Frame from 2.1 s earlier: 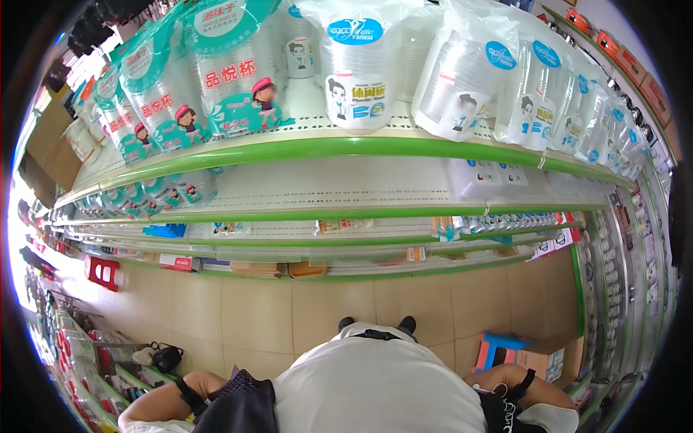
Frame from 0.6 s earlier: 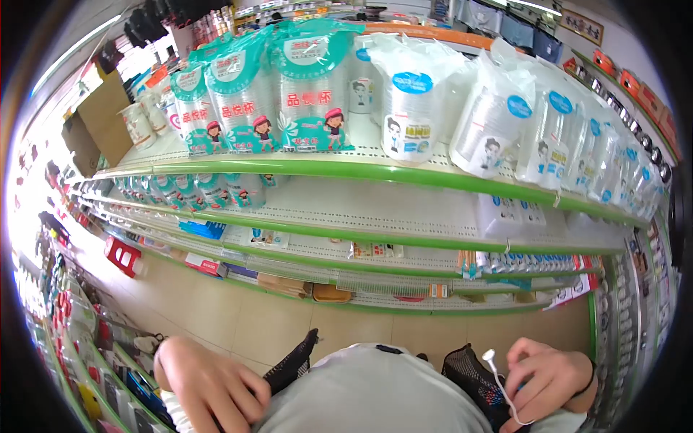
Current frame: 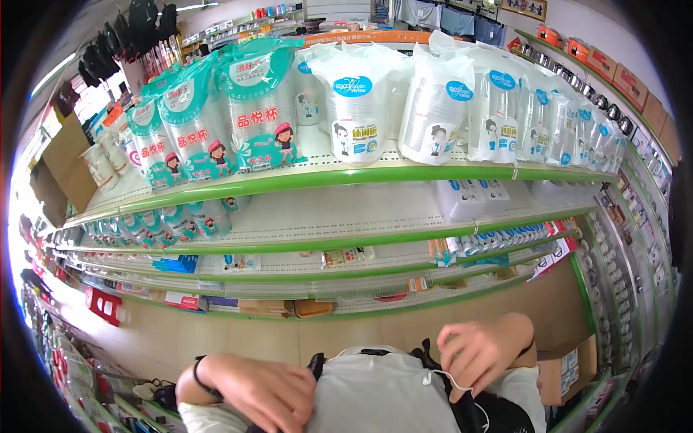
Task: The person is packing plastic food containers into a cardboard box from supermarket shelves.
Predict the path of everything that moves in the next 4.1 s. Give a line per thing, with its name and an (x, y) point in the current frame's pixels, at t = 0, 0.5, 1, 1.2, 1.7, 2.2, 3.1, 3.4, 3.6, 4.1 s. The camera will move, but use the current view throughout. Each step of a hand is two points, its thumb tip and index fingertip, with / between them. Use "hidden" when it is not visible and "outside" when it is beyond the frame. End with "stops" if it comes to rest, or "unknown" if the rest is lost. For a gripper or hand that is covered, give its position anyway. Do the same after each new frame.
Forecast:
left hand: outside outside outside outside outside (252, 382)/(265, 391) (327, 339)/(334, 338) (327, 306)/(331, 310) (347, 307)/(350, 311) (417, 327)/(419, 331)
right hand: (466, 396)/(458, 393) (488, 404)/(481, 405) (511, 378)/(501, 386) (568, 354)/(565, 364) (630, 332)/(634, 328) (488, 353)/(478, 357) (429, 323)/(424, 317) (450, 310)/(447, 309) (469, 312)/(466, 312) (500, 326)/(496, 327)

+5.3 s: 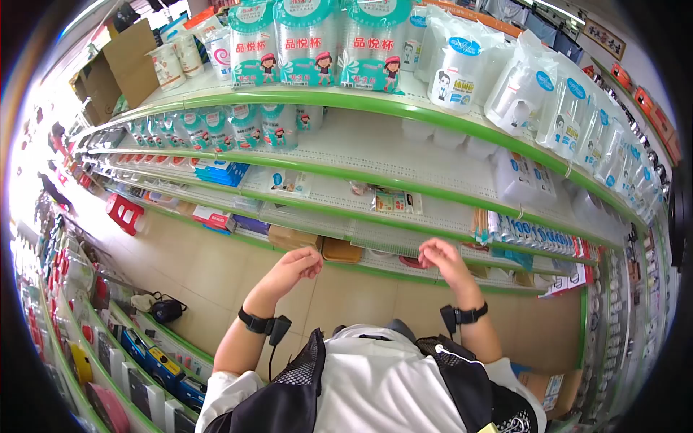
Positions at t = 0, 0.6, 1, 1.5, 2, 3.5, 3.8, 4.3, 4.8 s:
white plastic food container pack: hidden hidden hidden hidden (377, 150) (542, 312) (555, 295) (573, 301) (592, 334)
white plastic food container pack: (513, 179) (513, 179) (513, 179) (513, 179) (513, 179) (513, 179) (513, 179) (513, 179) (535, 182)
left hand: (314, 253)/(318, 261) (290, 222)/(296, 226) (306, 184)/(313, 190) (351, 137)/(354, 146) (327, 141)/(333, 138) (505, 179)/(501, 181) (521, 159)/(509, 155) (525, 155)/(516, 154) (541, 186)/(531, 176)
right hand: (427, 247)/(422, 248) (421, 139)/(418, 144) (430, 125)/(424, 127) (426, 111)/(421, 111) (404, 163)/(397, 166) (547, 331)/(537, 324) (561, 311)/(554, 306) (575, 317)/(568, 313) (592, 349)/(587, 344)

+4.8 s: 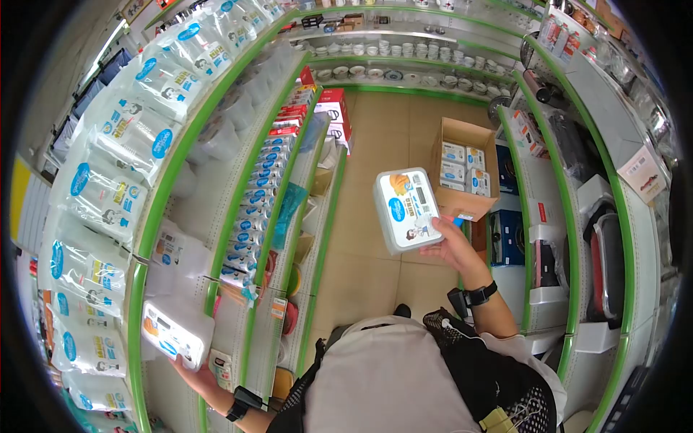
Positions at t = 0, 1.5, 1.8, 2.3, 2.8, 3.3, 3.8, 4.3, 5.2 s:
white plastic food container pack: (408, 210) (482, 143) (477, 145) (478, 147) (480, 145) (481, 144) (476, 142) stops
white plastic food container pack: (177, 331) (402, 113) (405, 109) (416, 101) (437, 104) (447, 112) (462, 129) (463, 148) (458, 153)
left hand: (176, 353)/(171, 340) (400, 101)/(399, 99) (412, 91)/(407, 92) (427, 82)/(422, 84) (445, 82)/(441, 84) (455, 88)/(451, 91) (469, 102)/(460, 103) (471, 116)/(470, 116) (464, 117)/(464, 125)
right hand: (435, 217)/(423, 220) (494, 129)/(492, 134) (488, 130)/(487, 134) (492, 138)/(493, 134) (484, 138)/(481, 133) (488, 139)/(487, 132) (490, 109)/(482, 116) (485, 123)/(480, 132) (480, 124)/(478, 127)

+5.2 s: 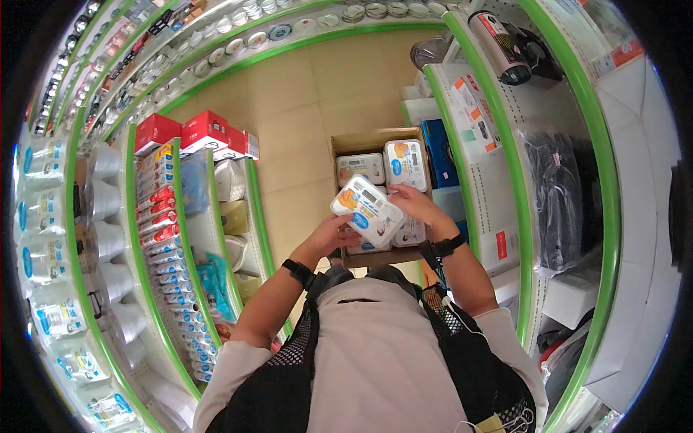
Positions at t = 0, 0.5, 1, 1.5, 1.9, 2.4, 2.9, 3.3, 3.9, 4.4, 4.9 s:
white plastic food container pack: (368, 211) (367, 188) (359, 168) (353, 155) (361, 162) stops
white plastic food container pack: (175, 408) (175, 408) (175, 408) (175, 408) (175, 408) (175, 408) (175, 408) (175, 408) (175, 408) (196, 425) outside
left hand: (352, 213)/(358, 213) (357, 199)/(363, 196) (351, 177)/(355, 175) (346, 163)/(352, 165) (335, 209)/(345, 209) (245, 351)/(248, 343) outside outside outside outside outside
right hand: (387, 198)/(388, 188) (412, 201)/(409, 195) (418, 214)/(420, 202) (423, 211)/(424, 202) (410, 212)/(409, 202) (371, 261)/(367, 247) (284, 387)/(281, 384) (235, 429)/(234, 423) (189, 432)/(186, 422) outside/(194, 432) outside

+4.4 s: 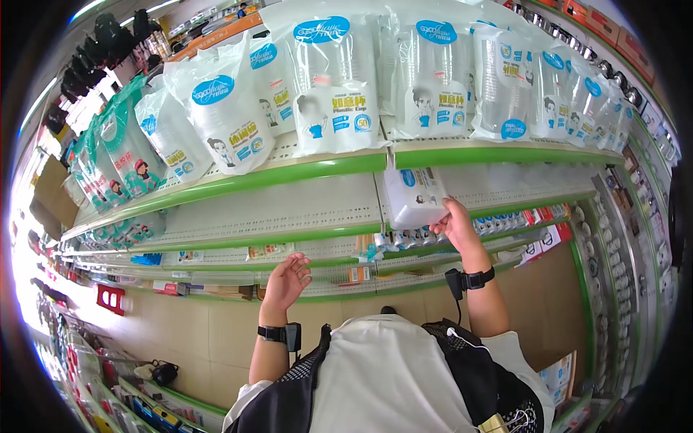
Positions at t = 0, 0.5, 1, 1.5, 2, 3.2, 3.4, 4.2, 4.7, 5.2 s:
white plastic food container pack: (416, 195) (405, 303) (480, 363) (528, 389) (542, 390) (539, 364) stops
left hand: (289, 257)/(299, 255) (345, 286)/(365, 286) (480, 358)/(481, 353) (542, 385)/(539, 381) (568, 367)/(565, 369) (582, 347)/(578, 352) (573, 366)/(568, 371) (574, 363)/(568, 366) (536, 339)/(536, 340) (376, 372)/(389, 368)
right hand: (444, 199)/(432, 195) (440, 308)/(432, 296) (519, 374)/(513, 368) (553, 409)/(553, 403) (560, 405)/(559, 405) (559, 380)/(558, 381) (554, 387)/(554, 384) (554, 390)/(557, 385) (544, 390)/(549, 385) (521, 374)/(524, 365)

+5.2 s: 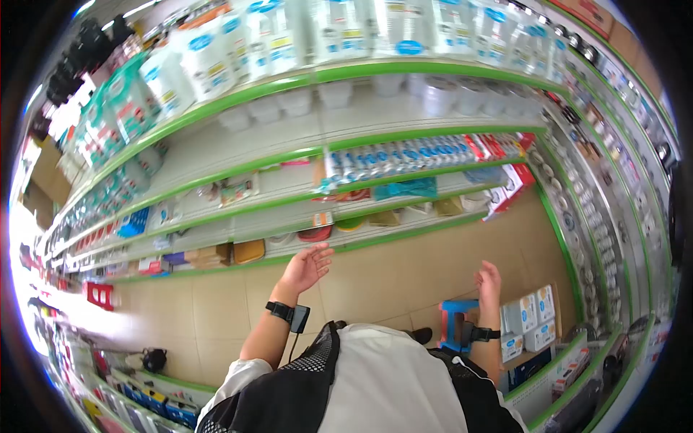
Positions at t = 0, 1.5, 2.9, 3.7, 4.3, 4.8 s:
white plastic food container pack: hidden hidden (286, 217) (475, 286) (515, 259) (550, 302)
left hand: (314, 247)/(326, 243) (150, 237)/(155, 229) (249, 206)/(275, 205) (466, 257)/(465, 268) (506, 229)/(504, 240) (537, 224)/(536, 234)
right hand: (482, 271)/(482, 262) (232, 114)/(240, 120) (308, 231)/(321, 219) (486, 310)/(487, 308) (527, 278)/(524, 279) (556, 316)/(558, 321)

